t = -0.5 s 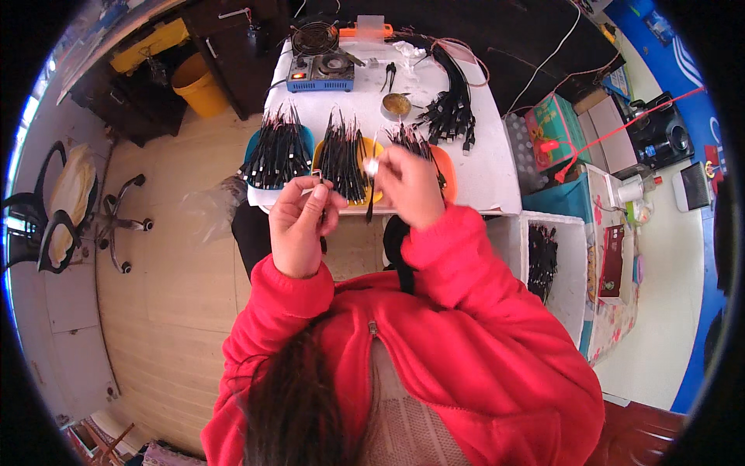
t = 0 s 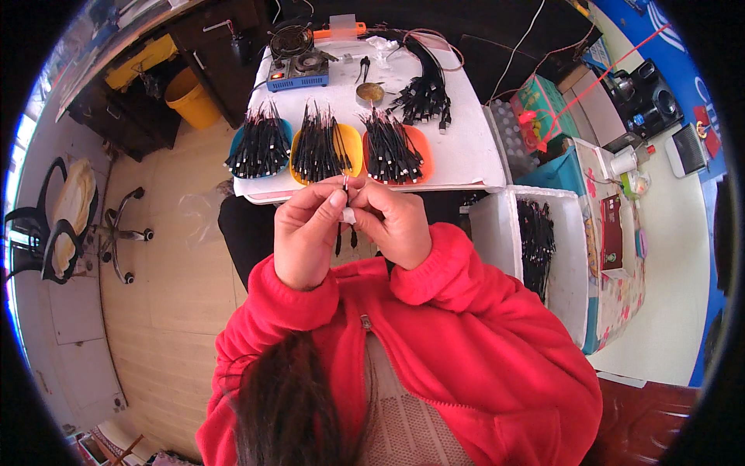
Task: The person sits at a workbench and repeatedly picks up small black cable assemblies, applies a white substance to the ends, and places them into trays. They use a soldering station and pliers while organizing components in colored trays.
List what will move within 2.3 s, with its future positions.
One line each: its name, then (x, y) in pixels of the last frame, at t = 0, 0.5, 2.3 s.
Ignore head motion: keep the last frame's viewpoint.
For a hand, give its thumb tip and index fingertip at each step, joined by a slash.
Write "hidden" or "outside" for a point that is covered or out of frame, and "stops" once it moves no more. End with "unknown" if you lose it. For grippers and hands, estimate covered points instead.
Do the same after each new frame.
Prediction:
short black cable: (340, 228) (358, 212) (356, 222)
short black cable: (353, 226) (361, 210) (360, 215)
left hand: (336, 195)/(344, 186) (352, 211)/(358, 210) (352, 212)/(363, 211)
right hand: (344, 219)/(356, 212) (371, 200)/(364, 195) (374, 199)/(370, 197)

